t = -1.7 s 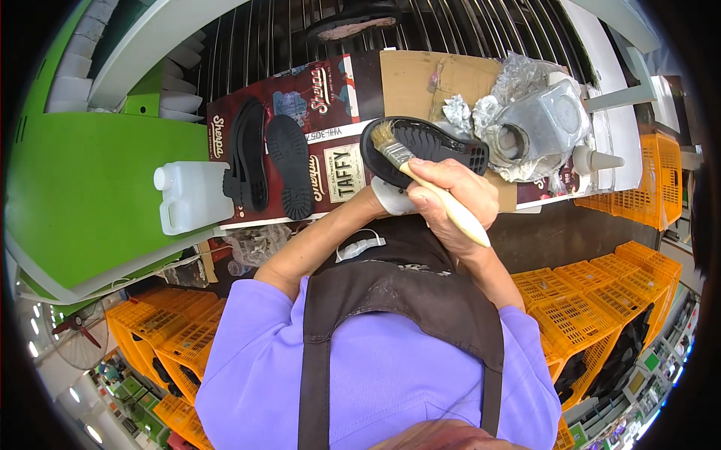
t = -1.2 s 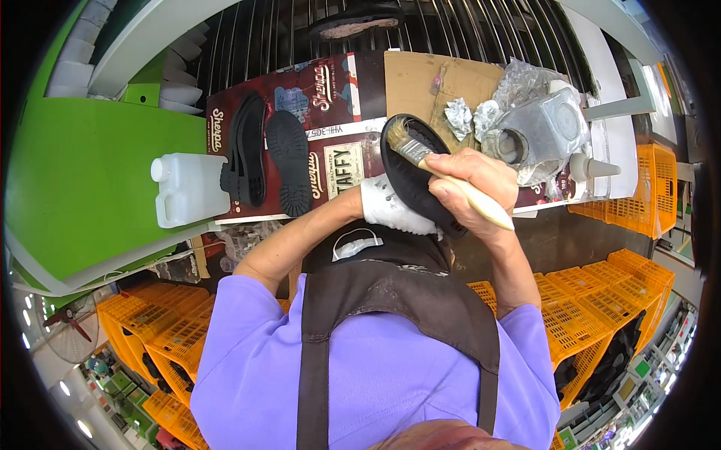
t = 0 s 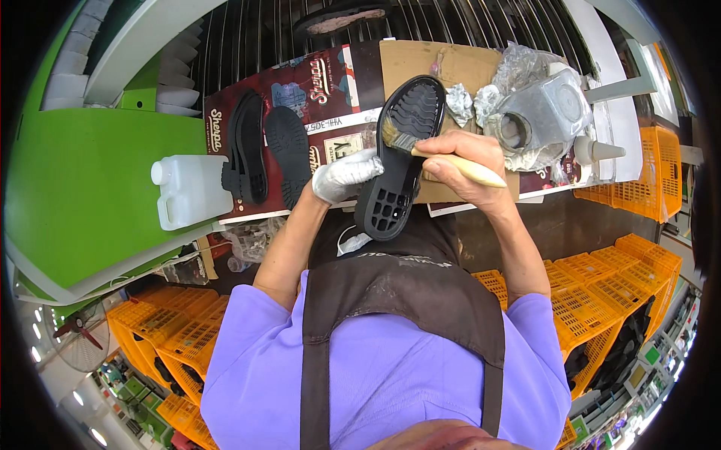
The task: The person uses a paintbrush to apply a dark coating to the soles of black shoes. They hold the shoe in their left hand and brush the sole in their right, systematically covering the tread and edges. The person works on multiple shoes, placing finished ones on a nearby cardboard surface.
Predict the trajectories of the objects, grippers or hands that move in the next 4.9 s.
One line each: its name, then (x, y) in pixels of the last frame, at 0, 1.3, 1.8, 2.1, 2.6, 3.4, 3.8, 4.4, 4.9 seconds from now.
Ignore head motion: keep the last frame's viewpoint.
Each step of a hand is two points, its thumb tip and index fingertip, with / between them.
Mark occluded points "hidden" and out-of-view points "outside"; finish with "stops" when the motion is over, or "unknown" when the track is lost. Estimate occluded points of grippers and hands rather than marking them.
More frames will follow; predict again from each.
wooden-handled paintbrush: (442, 157) (424, 219) (417, 224) (420, 212) (432, 198) (455, 200) (496, 161) (475, 159) (472, 133)
black rubber shoe sole: (400, 157) (401, 160) (406, 193) (403, 197) (410, 202) (406, 177) (405, 182) (395, 166) (393, 169)
left hand: (377, 166)/(406, 157) (381, 136)/(408, 136) (404, 171)/(424, 185) (408, 215)/(418, 200) (400, 197)/(421, 181) (356, 138)/(405, 147) (367, 160)/(407, 156) (365, 153)/(404, 154) (359, 157)/(398, 156)
right hand: (423, 166)/(425, 147) (415, 239)/(413, 207) (412, 249)/(405, 225) (422, 235)/(409, 215) (443, 221)/(424, 213) (460, 226)/(444, 213) (487, 172)/(480, 157) (461, 162)/(458, 146) (462, 130)/(453, 121)

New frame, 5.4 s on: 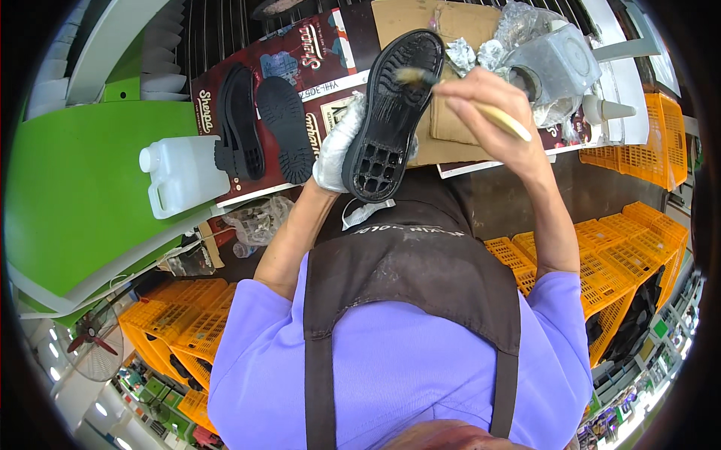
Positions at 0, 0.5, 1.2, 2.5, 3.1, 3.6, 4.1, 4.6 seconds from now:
wooden-handled paintbrush: (464, 99) (452, 148) (473, 95) (434, 142) (392, 163) (386, 167) (423, 107) (453, 84)
black rubber shoe sole: (392, 117) (386, 121) (398, 113) (361, 130) (373, 127) (386, 126) (402, 142) (381, 104)
left hand: (354, 99)/(399, 99) (346, 102)/(385, 101) (396, 138)/(393, 94) (416, 131)/(392, 74) (407, 145)/(394, 101) (410, 154)/(411, 121) (419, 190)/(433, 153) (346, 106)/(389, 103)
right hand: (451, 113)/(439, 101) (447, 168)/(434, 159) (450, 88)/(451, 88) (408, 167)/(419, 116) (364, 192)/(369, 141) (361, 188)/(355, 156) (412, 111)/(397, 110) (443, 96)/(434, 76)

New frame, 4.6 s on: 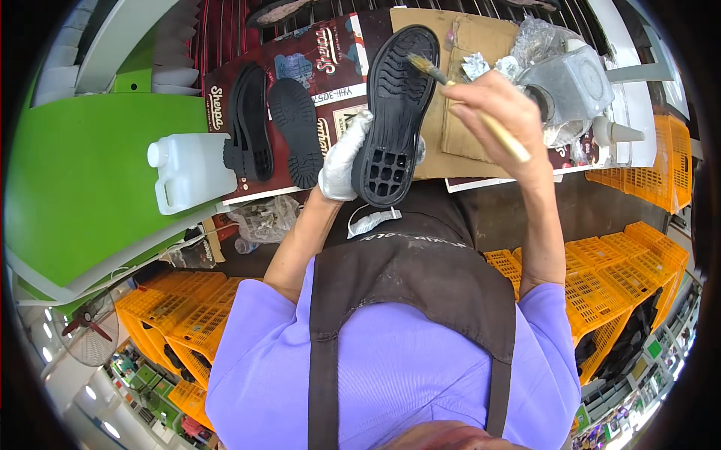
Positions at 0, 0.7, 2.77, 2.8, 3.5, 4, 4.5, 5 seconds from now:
wooden-handled paintbrush: (470, 103) (442, 149) (487, 157) (493, 153) (462, 184) (449, 197) (461, 166) (430, 182)
black rubber shoe sole: (395, 116) (389, 108) (366, 170) (366, 169) (368, 161) (374, 153) (363, 147) (361, 140)
left hand: (360, 116)/(403, 115) (348, 105)/(390, 104) (402, 132)/(390, 97) (401, 133)/(389, 99) (396, 119)/(384, 97) (390, 111)/(390, 94) (380, 110)/(370, 79) (368, 103)/(360, 78)
right hand: (459, 114)/(451, 94) (433, 158)/(423, 145) (466, 137)/(466, 143) (472, 134)/(470, 145) (428, 174)/(435, 175) (415, 187)/(422, 187) (451, 153)/(441, 158) (413, 168)/(410, 184)

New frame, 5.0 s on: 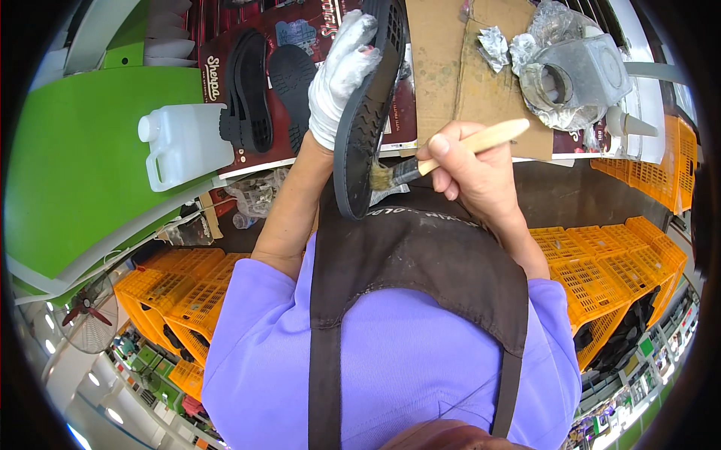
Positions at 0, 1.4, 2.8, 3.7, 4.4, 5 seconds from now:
wooden-handled paintbrush: (448, 154) (559, 121) (564, 113) (588, 105) (588, 127) (586, 132)
black rubber shoe sole: (370, 107) (411, 91) hidden hidden hidden hidden
black rubber shoe sole: (293, 96) (293, 96) (289, 86) (387, 24) (421, 25) (415, 47)
left hand: (377, 69)/(371, 41) (373, 81)/(418, 84) (343, 124)/(288, 94) (369, 86)/(386, 21) (438, 95)/(442, 33) (469, 96)/(445, 35)
right hand: (431, 137)/(425, 155) (585, 112)/(564, 113) (586, 117)/(570, 106) (579, 90)/(575, 96) (583, 112)/(578, 119) (607, 154)/(585, 120)

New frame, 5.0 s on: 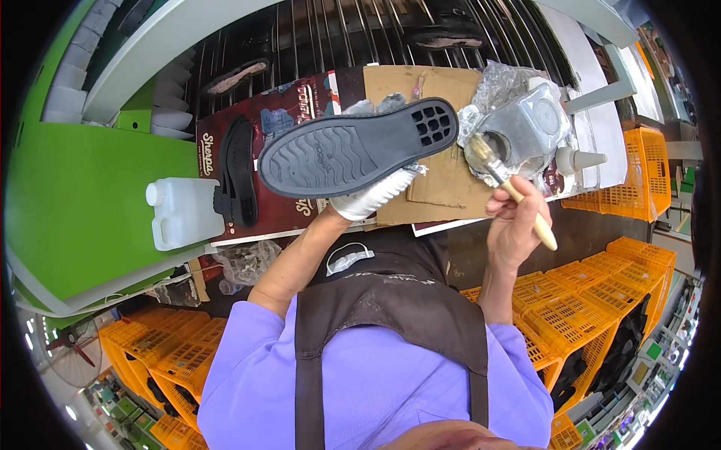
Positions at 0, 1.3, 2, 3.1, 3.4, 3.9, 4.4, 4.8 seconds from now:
wooden-handled paintbrush: (513, 189) hidden (424, 203) (411, 215) (409, 216) (413, 207) (425, 174) (436, 154)
black rubber shoe sole: (360, 148) (374, 171) (385, 171) (397, 171) (401, 175) (396, 191) (405, 205) (400, 201)
left hand: (413, 177)/(393, 126) (428, 188)/(423, 135) (421, 190)/(406, 137) (422, 203)/(416, 179) (425, 213)/(421, 195) (429, 227)/(428, 215) (414, 251)/(425, 230) (397, 237)/(411, 222)

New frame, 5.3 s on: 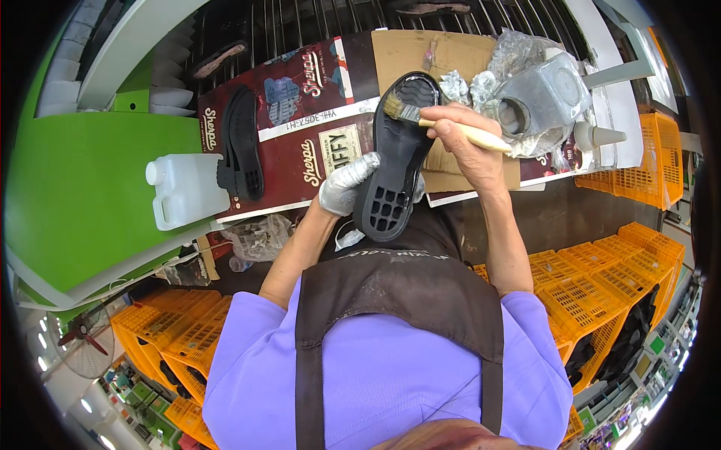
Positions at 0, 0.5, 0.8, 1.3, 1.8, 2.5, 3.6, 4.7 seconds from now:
wooden-handled paintbrush: (446, 126) (435, 145) (427, 155) (416, 181) (410, 205) (395, 192) (482, 116) (402, 178)
black rubber shoe sole: (398, 157) (389, 154) (383, 146) (375, 137) (387, 151) (384, 187) (340, 122) (379, 142)
left hand: (370, 157)/(411, 160) (356, 152)/(398, 152) (344, 135)/(391, 133) (341, 121)/(381, 117) (362, 127)/(393, 120) (385, 167)/(405, 175) (373, 122)/(377, 93) (421, 175)/(409, 127)
right hand: (433, 125)/(426, 114) (423, 147)/(414, 135) (414, 160)/(406, 147) (400, 186)/(394, 170) (396, 219)/(386, 196) (402, 215)/(381, 202) (507, 126)/(477, 108) (382, 187)/(388, 155)

